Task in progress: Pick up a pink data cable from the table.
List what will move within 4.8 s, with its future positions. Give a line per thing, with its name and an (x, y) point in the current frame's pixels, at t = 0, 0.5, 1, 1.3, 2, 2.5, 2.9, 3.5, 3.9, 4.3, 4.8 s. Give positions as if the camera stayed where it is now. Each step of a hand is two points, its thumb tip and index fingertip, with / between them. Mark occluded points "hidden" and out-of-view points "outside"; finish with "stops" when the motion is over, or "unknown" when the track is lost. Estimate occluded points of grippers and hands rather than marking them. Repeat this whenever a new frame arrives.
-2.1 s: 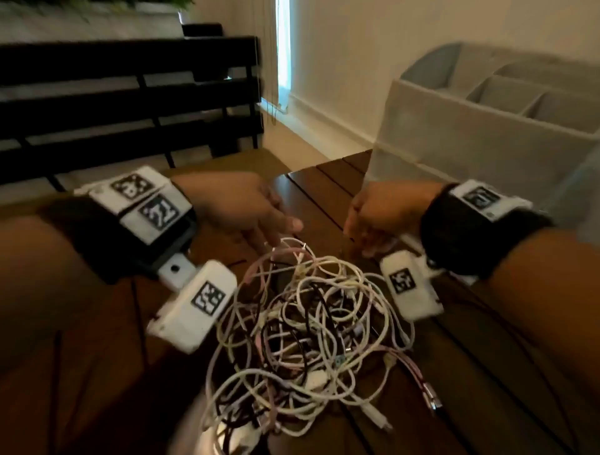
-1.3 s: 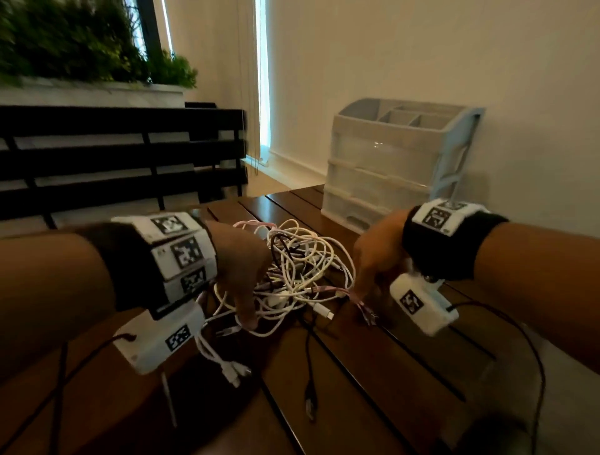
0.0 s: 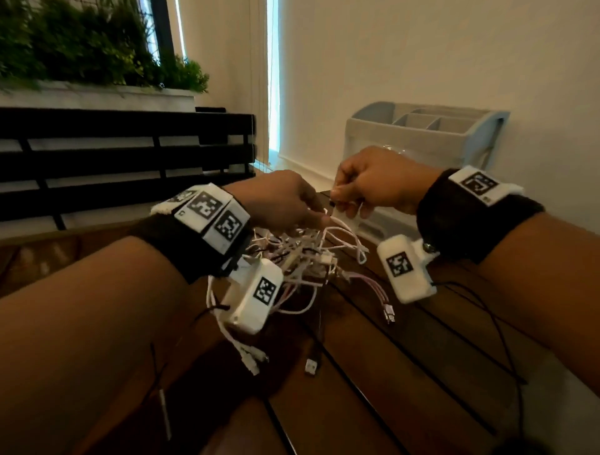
pink data cable: (330, 214) (283, 224) (289, 190) (251, 195) (267, 197) (287, 201) (270, 200) (284, 213) (296, 219) (326, 199) (323, 206)
tangle of white cables: (300, 258) (284, 272) (294, 266) (294, 269) (300, 264) (290, 269) (307, 263) (296, 263) (305, 267) (328, 253) (339, 265)
left hand: (331, 218)/(322, 222) (264, 154)/(271, 166) (300, 198)/(285, 209) (225, 184)/(216, 191) (238, 178)/(225, 197) (271, 187)/(256, 210) (235, 168)/(228, 186) (273, 198)/(257, 225) (280, 191)/(269, 216) (318, 179)/(316, 201) (322, 208)/(318, 222)
right hand: (331, 192)/(335, 200) (308, 260)/(310, 266) (292, 198)/(294, 210) (324, 227)/(321, 233) (320, 213)/(320, 220) (296, 233)/(297, 237) (311, 216)/(314, 225) (297, 225)/(302, 236) (311, 229)/(318, 239) (327, 207)/(337, 214) (339, 224)/(344, 230)

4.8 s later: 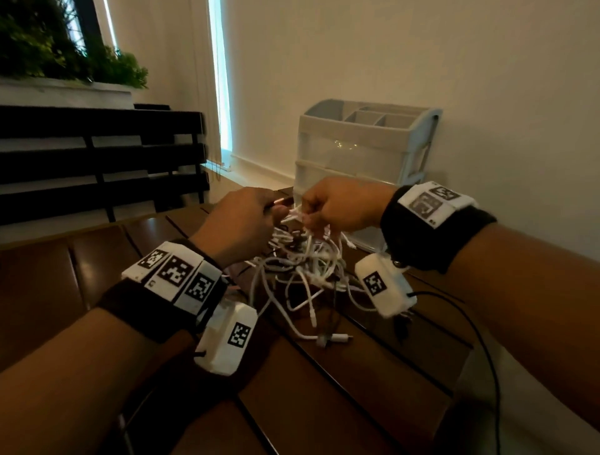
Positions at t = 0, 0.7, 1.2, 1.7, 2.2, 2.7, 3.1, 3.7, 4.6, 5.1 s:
pink data cable: (284, 203) (275, 193) (262, 195) (271, 193) (265, 191) (270, 193) (266, 197) (273, 170) (165, 174) (179, 247)
tangle of white cables: (305, 260) (294, 253) (293, 257) (291, 261) (276, 272) (268, 263) (287, 267) (289, 271) stops
left hand: (284, 205)/(281, 218) (278, 199)/(271, 219) (240, 182)/(236, 186) (279, 194)/(265, 215) (266, 178)/(259, 200) (267, 168)/(260, 196) (239, 186)/(229, 200) (247, 183)/(238, 197) (161, 75)/(164, 131) (243, 173)/(235, 212)
right hand: (301, 219)/(307, 225) (274, 208)/(278, 207) (286, 213)/(289, 215) (280, 231)/(266, 221) (287, 228)/(273, 224) (285, 234)/(281, 232) (292, 203)/(291, 206) (288, 167)/(295, 173) (202, 151)/(191, 148) (285, 249)/(277, 252)

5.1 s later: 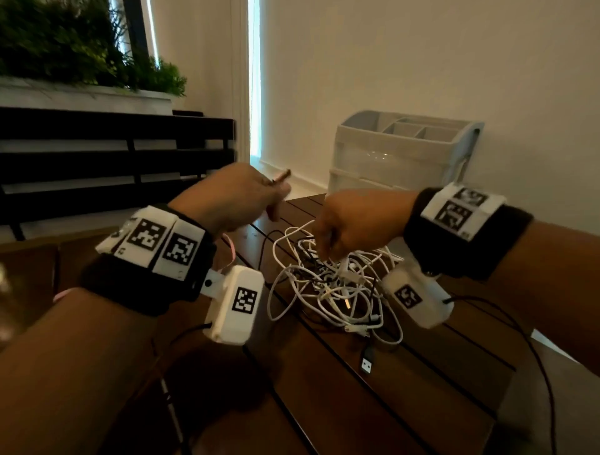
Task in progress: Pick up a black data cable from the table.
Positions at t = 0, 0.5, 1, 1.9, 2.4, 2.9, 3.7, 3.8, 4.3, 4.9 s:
pink data cable: (230, 249) (97, 299) (100, 301) (241, 263) (226, 230) (221, 239) (149, 233) (151, 232) (263, 278) (222, 233)
black data cable: hidden (311, 235) (331, 219) (299, 201) (283, 177) (186, 91) (296, 196) (297, 193) (301, 184) (253, 272)
black data cable: (368, 351) (368, 351) (368, 351) (368, 351) (368, 351) (368, 351) (327, 224) (327, 217) (310, 207) (294, 197)
tangle of white cables: (336, 281) (339, 289) (335, 275) (330, 280) (330, 280) (330, 280) (330, 280) (330, 280) (330, 280) (362, 271)
left hand: (292, 181)/(282, 218) (316, 240)/(303, 254) (317, 226)/(300, 240) (274, 161)/(286, 175) (245, 114)/(236, 116) (202, 73)/(200, 108) (305, 206)/(300, 223) (308, 202)/(305, 223) (311, 192)/(316, 209) (244, 131)/(241, 161)
right hand: (326, 255)/(318, 258) (322, 269)/(318, 268) (333, 215)/(340, 214) (303, 219)/(310, 219) (339, 187)/(343, 196) (299, 242)/(294, 223) (321, 220)/(315, 209) (324, 216)/(319, 207) (311, 223)/(317, 204) (347, 214)/(363, 224)

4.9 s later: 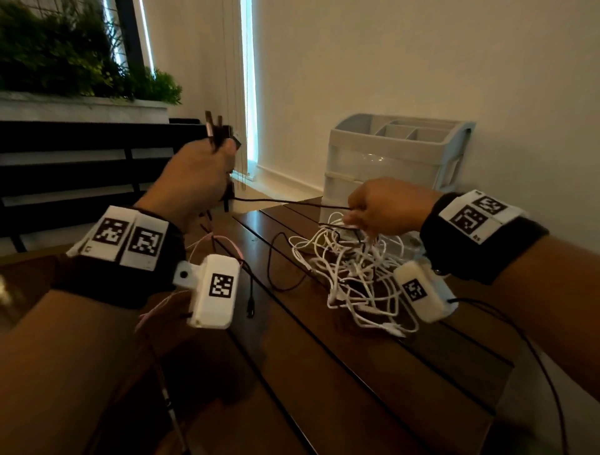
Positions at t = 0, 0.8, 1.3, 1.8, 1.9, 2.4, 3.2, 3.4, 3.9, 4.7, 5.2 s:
pink data cable: (217, 239) (230, 254) (236, 261) (244, 274) (244, 274) (217, 244) (219, 250) (241, 267) (207, 238) (223, 253) (211, 252)
black data cable: (249, 277) (275, 179) (274, 201) (264, 272) (263, 273) (253, 192) (277, 174) (295, 202) (233, 175) (281, 190) (264, 180)
black data cable: (286, 202) (281, 248) (317, 220) (336, 210) (334, 211) (309, 212) (304, 198) (313, 211) (291, 222) (310, 214) (308, 188)
tangle of white cables: (356, 272) (351, 284) (355, 278) (350, 278) (346, 279) (362, 270) (355, 272) (349, 273) (355, 272) (356, 277) (358, 266)
left hand: (236, 138)/(234, 167) (293, 189)/(281, 225) (274, 214)/(269, 223) (326, 210)/(313, 229) (316, 217)/(315, 229) (246, 200)/(247, 200) (278, 182)/(280, 185) (296, 210)/(292, 221) (234, 182)/(226, 179) (276, 199)/(278, 205) (255, 185)/(254, 186)
right hand: (341, 216)/(358, 226) (324, 248)/(338, 255) (349, 232)/(366, 237) (321, 198)/(324, 217) (321, 201)/(324, 219) (348, 223)/(362, 235) (329, 207)/(325, 208) (311, 210)/(313, 212) (332, 217)/(343, 230) (326, 233)/(337, 247) (334, 200)/(339, 220)

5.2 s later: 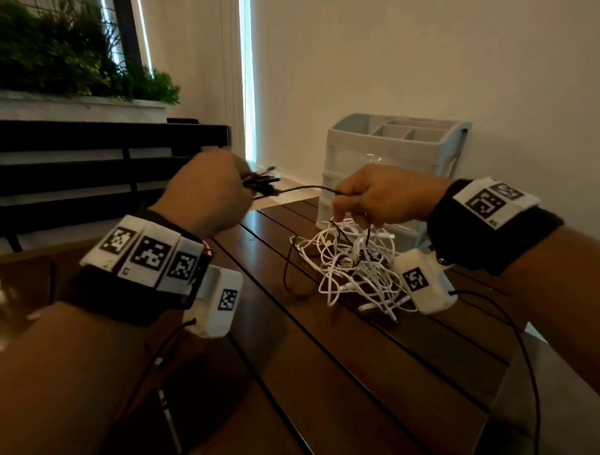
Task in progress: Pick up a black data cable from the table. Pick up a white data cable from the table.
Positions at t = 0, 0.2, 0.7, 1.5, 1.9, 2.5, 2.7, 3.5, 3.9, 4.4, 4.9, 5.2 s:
pink data cable: (208, 251) (209, 249) (211, 244) (201, 246) (159, 272) (69, 329) (70, 328) (77, 330) (249, 280) (258, 281) (271, 258) (179, 234)
black data cable: (261, 179) (301, 199) (258, 177) (226, 170) (280, 197) (295, 209) (297, 213) (297, 202) (290, 192) (302, 197) (268, 169) (289, 150)
black data cable: (305, 188) (318, 206) (309, 200) (231, 178) (289, 200) (302, 214) (304, 216) (305, 205) (298, 194) (308, 199) (274, 168) (292, 151)
white data cable: hidden hidden hidden hidden hidden hidden hidden (331, 239) (325, 209) (320, 204) (303, 232) (308, 234)
tangle of white cables: (354, 265) (348, 266) (351, 268) (351, 268) (351, 268) (342, 273) (341, 273) (353, 276) (351, 269) (337, 275) (346, 283) (360, 268)
left hand: (252, 185)/(251, 186) (305, 209)/(305, 220) (259, 188)/(259, 190) (209, 180)/(203, 171) (279, 204)/(272, 223) (297, 216)/(288, 230) (297, 219)/(288, 234) (300, 212)/(290, 232) (306, 201)/(303, 222) (316, 206)/(321, 219) (281, 177)/(293, 194) (302, 158)/(297, 185)
right hand: (331, 200)/(336, 220) (306, 214)/(313, 225) (334, 215)/(345, 229) (355, 218)/(355, 220) (386, 300)/(380, 296) (322, 268)/(324, 267) (324, 272)/(329, 271) (335, 249)/(331, 249) (321, 209)/(327, 217) (314, 216)/(330, 203) (313, 248)/(316, 252) (325, 251)/(328, 249)

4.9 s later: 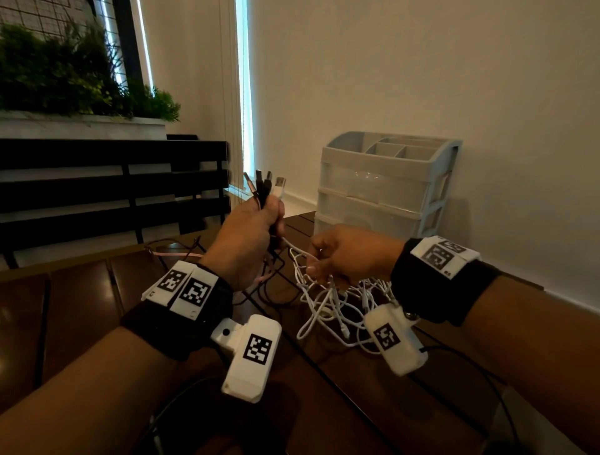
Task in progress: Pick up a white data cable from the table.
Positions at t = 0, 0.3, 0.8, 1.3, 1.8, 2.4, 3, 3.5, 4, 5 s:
pink data cable: (264, 277) (172, 255) (217, 273) (236, 271) (150, 250) (183, 256) (177, 255) (275, 192) (259, 181) (256, 174)
black data cable: (262, 189) (281, 171) (252, 287) (268, 293) (257, 300) (293, 225) (276, 208) (278, 200) (255, 193) (258, 187)
black data cable: (267, 188) (285, 172) (222, 158) (244, 165) (270, 187) (297, 228) (280, 212) (283, 204) (262, 194) (263, 191)
white data cable: (296, 250) (301, 253) (283, 244) (285, 255) (285, 263) (306, 262) (299, 244) (306, 231) (296, 238) (294, 236)
tangle of white cables: (339, 302) (353, 286) (341, 279) (343, 305) (338, 291) (339, 299) (333, 295) (344, 290) (344, 285) (345, 292)
left hand: (274, 196)/(286, 213) (294, 179)/(290, 205) (242, 159)/(240, 182) (265, 162)/(258, 196) (297, 195)/(290, 213) (296, 256)/(295, 258) (290, 230)/(286, 241) (292, 222)/(286, 232) (269, 213)/(262, 208) (270, 202)/(265, 212)
right hand: (307, 266)/(310, 270) (319, 269)/(322, 267) (340, 277)/(344, 260) (309, 286)/(308, 284) (309, 257)/(315, 253) (327, 269)/(330, 268) (344, 288)/(346, 292) (312, 249)/(310, 252) (322, 253)/(326, 255) (337, 272)/(325, 260)

